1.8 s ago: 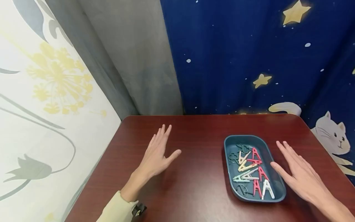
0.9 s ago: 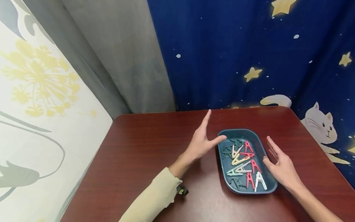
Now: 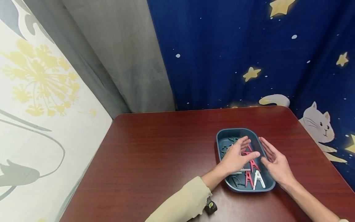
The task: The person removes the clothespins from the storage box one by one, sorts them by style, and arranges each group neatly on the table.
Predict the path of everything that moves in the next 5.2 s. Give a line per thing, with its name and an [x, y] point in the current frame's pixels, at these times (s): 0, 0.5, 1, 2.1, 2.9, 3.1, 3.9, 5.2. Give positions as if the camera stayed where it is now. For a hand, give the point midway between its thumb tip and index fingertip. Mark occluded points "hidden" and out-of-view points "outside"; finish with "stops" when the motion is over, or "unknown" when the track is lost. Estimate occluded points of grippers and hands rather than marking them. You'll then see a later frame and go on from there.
white clothespin: [258, 179] [258, 179] [258, 179] [257, 179] [259, 179] [259, 177] [261, 173] [205, 133]
left hand: [251, 145] [257, 161] [258, 169] [258, 179] [261, 181] [260, 179] [261, 171] [198, 130]

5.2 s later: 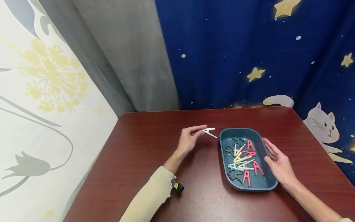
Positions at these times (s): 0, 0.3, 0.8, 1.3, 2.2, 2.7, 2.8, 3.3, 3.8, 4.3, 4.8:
white clothespin: [209, 131] [198, 132] [192, 133] stops
beige clothespin: [237, 150] [237, 150] [237, 150] [237, 150] [237, 150] [237, 150] [237, 150] [241, 150] [244, 150] [246, 153] [247, 153]
left hand: [202, 129] [190, 129] [184, 132] [185, 133] [187, 112] [226, 119] [232, 123] [239, 138] [241, 147] [247, 154] [249, 155]

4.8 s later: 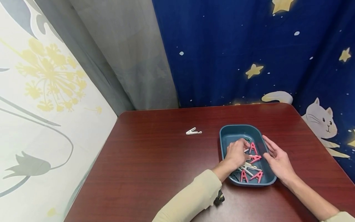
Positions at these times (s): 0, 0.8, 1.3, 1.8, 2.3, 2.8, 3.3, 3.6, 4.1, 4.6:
beige clothespin: [246, 150] [252, 152] [254, 145] [250, 136] [247, 128] [232, 119] [199, 117] [184, 119] [176, 127] [175, 129]
left hand: [248, 152] [250, 151] [253, 141] [249, 131] [245, 128] [229, 123] [195, 119] [181, 122] [172, 129] [168, 132]

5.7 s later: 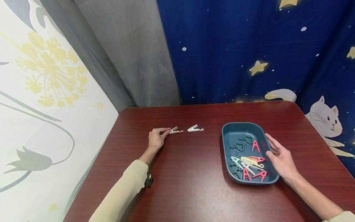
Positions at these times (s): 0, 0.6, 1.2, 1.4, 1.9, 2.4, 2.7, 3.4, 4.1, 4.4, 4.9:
yellow clothespin: [250, 162] [250, 162] [250, 162] [250, 162] [250, 162] [250, 162] [250, 162] [250, 162] [253, 155] [254, 156] [255, 151]
left hand: [167, 130] [168, 130] [169, 130] [169, 131] [168, 127] [173, 105] [203, 104] [249, 139] [250, 158] [249, 158] [253, 151]

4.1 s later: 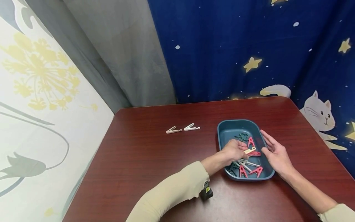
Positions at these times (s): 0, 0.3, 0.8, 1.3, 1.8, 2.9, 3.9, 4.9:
yellow clothespin: [249, 152] [249, 153] [251, 148] [251, 142] [255, 139] [208, 112] [158, 125] [157, 132]
left hand: [246, 154] [245, 155] [249, 147] [249, 140] [252, 139] [202, 113] [151, 126] [148, 132]

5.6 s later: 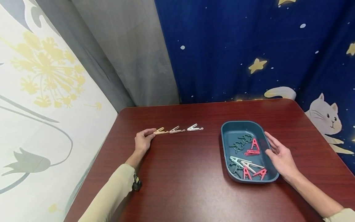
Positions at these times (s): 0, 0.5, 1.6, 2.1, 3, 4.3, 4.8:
left hand: [152, 132] [145, 126] [212, 109] [233, 123] [255, 146] [255, 165] [254, 167]

